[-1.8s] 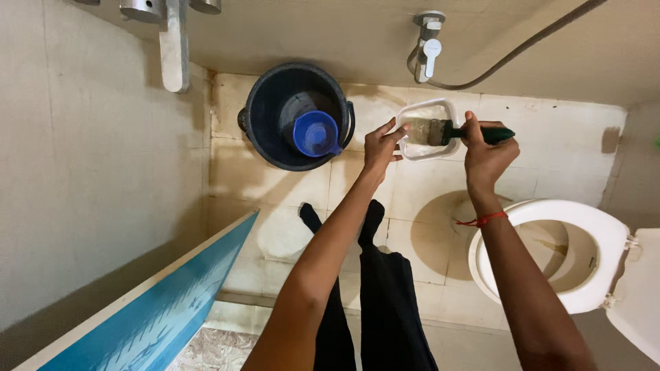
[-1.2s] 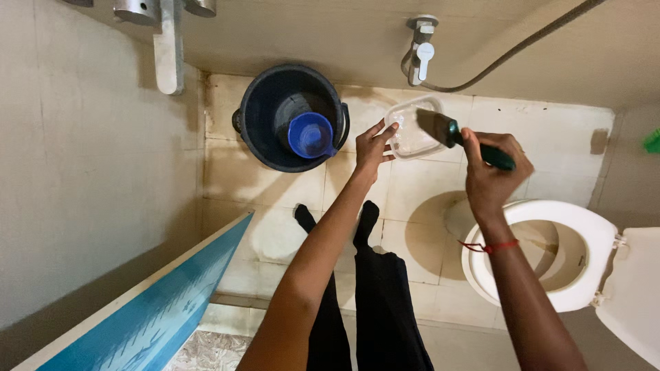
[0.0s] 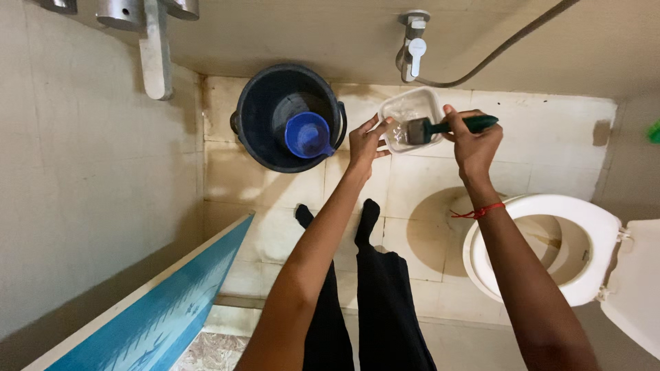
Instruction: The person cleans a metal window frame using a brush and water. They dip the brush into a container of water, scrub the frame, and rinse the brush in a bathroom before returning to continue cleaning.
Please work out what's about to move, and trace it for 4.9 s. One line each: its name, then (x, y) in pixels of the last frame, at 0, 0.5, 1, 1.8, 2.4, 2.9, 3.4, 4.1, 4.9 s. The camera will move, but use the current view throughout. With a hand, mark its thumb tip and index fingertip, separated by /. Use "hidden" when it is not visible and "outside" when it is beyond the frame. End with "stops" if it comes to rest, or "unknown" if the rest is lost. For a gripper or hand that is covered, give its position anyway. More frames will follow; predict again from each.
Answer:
clear square plastic container: (410, 120) (418, 117) (412, 89) (294, 83) (248, 47) (244, 11) (260, 64) (379, 137) (381, 134)
green-handled paintbrush: (441, 128) (508, 110) (464, 119) (442, 92) (383, 52) (364, 46) (382, 70) (457, 139) (442, 117)
white tap lever: (417, 54) (417, 54) (417, 54) (417, 54) (417, 54) (417, 54) (417, 54) (417, 54) (393, 98)
left hand: (389, 123)/(381, 117) (396, 116)/(385, 111) (392, 95)/(377, 88) (290, 97)/(282, 106) (268, 59)/(234, 70) (279, 53)/(263, 26) (281, 75)/(244, 79) (367, 143)/(356, 142) (362, 128)/(353, 123)
right hand: (450, 107)/(449, 121) (523, 105)/(533, 115) (464, 122)/(478, 129) (493, 88)/(479, 98) (420, 43)/(409, 41) (351, 46)/(352, 35) (390, 60)/(384, 61) (464, 104)/(458, 108) (403, 96)/(392, 82)

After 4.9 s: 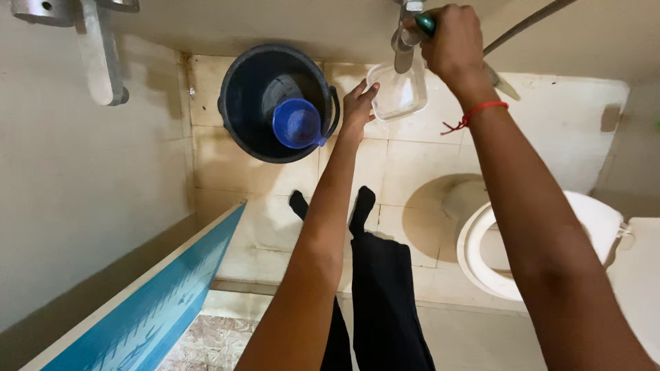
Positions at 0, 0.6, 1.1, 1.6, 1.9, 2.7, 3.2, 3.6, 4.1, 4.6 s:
clear square plastic container: (398, 90) (390, 100) (380, 98) (372, 105) (369, 107) (358, 113) (355, 115) (363, 119) (384, 119) (412, 100)
green-handled paintbrush: (472, 60) (433, 112) (409, 108) (400, 112) (399, 115) (390, 119) (382, 120) (389, 123) (405, 121) (432, 109)
white tap lever: (412, 25) (419, 53) (419, 53) (409, 56) (414, 57) (409, 67) (430, 64) (448, 69) (497, 59) outside
left hand: (377, 85)/(366, 80) (371, 90)/(366, 85) (368, 62)/(366, 44) (390, 49)/(386, 44) (390, 54)/(385, 49) (380, 61)/(379, 53) (385, 64)/(384, 58) (392, 64)/(397, 58) (423, 66)/(420, 55) (429, 80)/(423, 71)
right hand: (424, 36)/(410, 19) (406, 111)/(424, 115) (393, 107)/(395, 117) (383, 112)/(386, 120) (381, 113)/(384, 124) (375, 120)/(379, 128) (368, 123)/(371, 131) (375, 124)/(378, 131) (392, 120)/(393, 127) (417, 107)/(417, 115)

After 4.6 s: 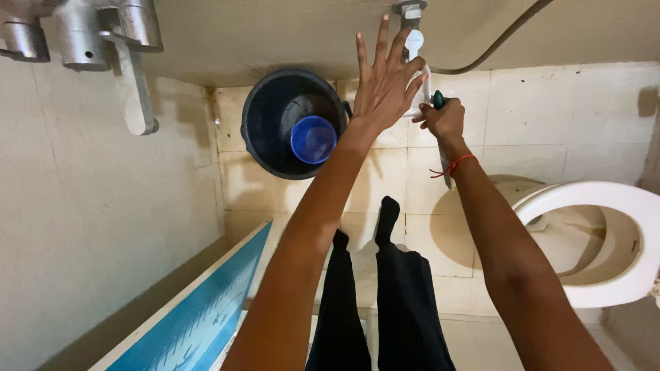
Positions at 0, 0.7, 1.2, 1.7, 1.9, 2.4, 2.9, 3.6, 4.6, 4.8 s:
clear square plastic container: (418, 97) (455, 58) (428, 195) (264, 324) (195, 351) (139, 302) (17, 275) (45, 311) (19, 359) (34, 368)
green-handled paintbrush: (439, 105) (519, 61) (583, 207) (445, 343) (374, 326) (219, 346) outside outside outside outside
blue floral door: (201, 314) (201, 314) (201, 314) (201, 314) (201, 314) outside outside outside outside outside
left hand: (423, 77)/(418, 67) (423, 68)/(397, 48) (358, 210)/(358, 169) outside/(176, 317) outside unknown
right hand: (422, 103)/(423, 112) (492, 63)/(498, 62) (495, 206)/(491, 165) (361, 316)/(361, 258) (290, 310)/(307, 250) (147, 304)/(179, 257) (29, 336)/(68, 271) outside/(111, 323) outside/(88, 366) outside

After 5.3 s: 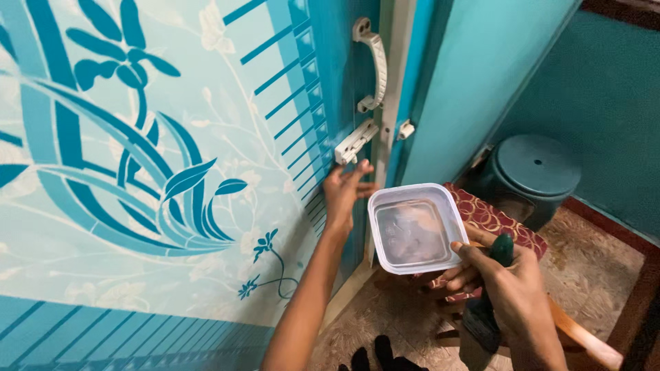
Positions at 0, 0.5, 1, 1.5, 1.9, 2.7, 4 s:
clear square plastic container: (418, 229) (444, 240) (461, 243) (476, 251) (619, 283) outside outside
green-handled paintbrush: (488, 299) (513, 320) (531, 329) (546, 339) outside outside outside
white sliding door latch: (356, 142) (387, 158) (403, 158) (410, 159) (410, 159) hidden hidden
left hand: (363, 163)/(360, 160) (390, 169)/(399, 173) (412, 167)/(419, 172) (438, 182)/(446, 205) (593, 256)/(589, 261) outside outside
right hand: (463, 246)/(455, 225) (492, 263)/(483, 242) (510, 265)/(503, 247) (528, 278)/(520, 259) outside outside outside

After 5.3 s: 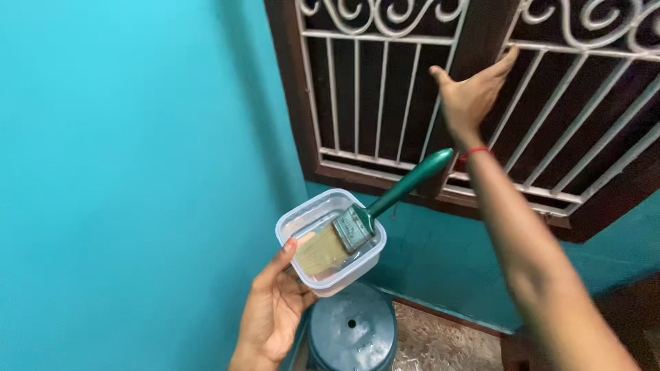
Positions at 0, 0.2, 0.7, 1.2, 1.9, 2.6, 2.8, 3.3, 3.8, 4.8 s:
clear square plastic container: (331, 241) (341, 242) (347, 251) (364, 267) (411, 170) (389, 29) (356, 1) outside outside (285, 47)
green-handled paintbrush: (373, 211) (381, 213) (394, 230) (430, 239) (512, 143) (502, 24) (454, 95) outside outside (488, 3)
left hand: (288, 245)/(317, 240) (298, 243)/(325, 240) (302, 253)/(330, 245) (300, 263)/(338, 257) (330, 135)/(371, 173) outside/(344, 75) outside/(317, 54) outside/(272, 3) outside/(257, 18) (185, 12)/(273, 78)
right hand: (433, 75)/(518, 51) (432, 97)/(504, 83) (415, 164)/(472, 155) (425, 206)/(487, 207) (455, 208)/(498, 209) (586, 47)/(531, 30) (492, 107)/(473, 82) outside outside outside

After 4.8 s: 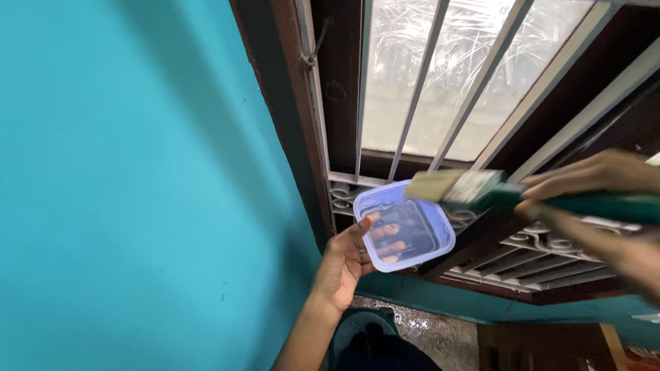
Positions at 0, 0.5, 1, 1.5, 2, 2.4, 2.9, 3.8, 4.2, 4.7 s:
clear square plastic container: (403, 226) (398, 229) (396, 230) (393, 232) (389, 232) (386, 233) (383, 229) (386, 234) (396, 233) (414, 235)
green-handled paintbrush: (516, 196) (439, 131) (428, 139) (443, 137) (471, 159) (395, 142) (395, 135) (389, 142) (479, 162) (443, 159)
left hand: (361, 222)/(381, 219) (362, 228)/(377, 224) (360, 228)/(373, 224) (356, 233)/(370, 228) (354, 234)/(367, 228) (352, 236)/(364, 228) (348, 233)/(362, 226) (351, 234)/(366, 226) (361, 233)/(373, 228) (381, 235)/(390, 228)
right hand: (538, 197)/(532, 184) (457, 141)/(447, 136) (433, 149)/(430, 151) (451, 154)/(453, 149) (483, 182)/(470, 169) (407, 148)/(393, 150) (407, 137)/(396, 140) (389, 142)/(386, 143) (484, 184)/(470, 165) (448, 158)/(437, 171)

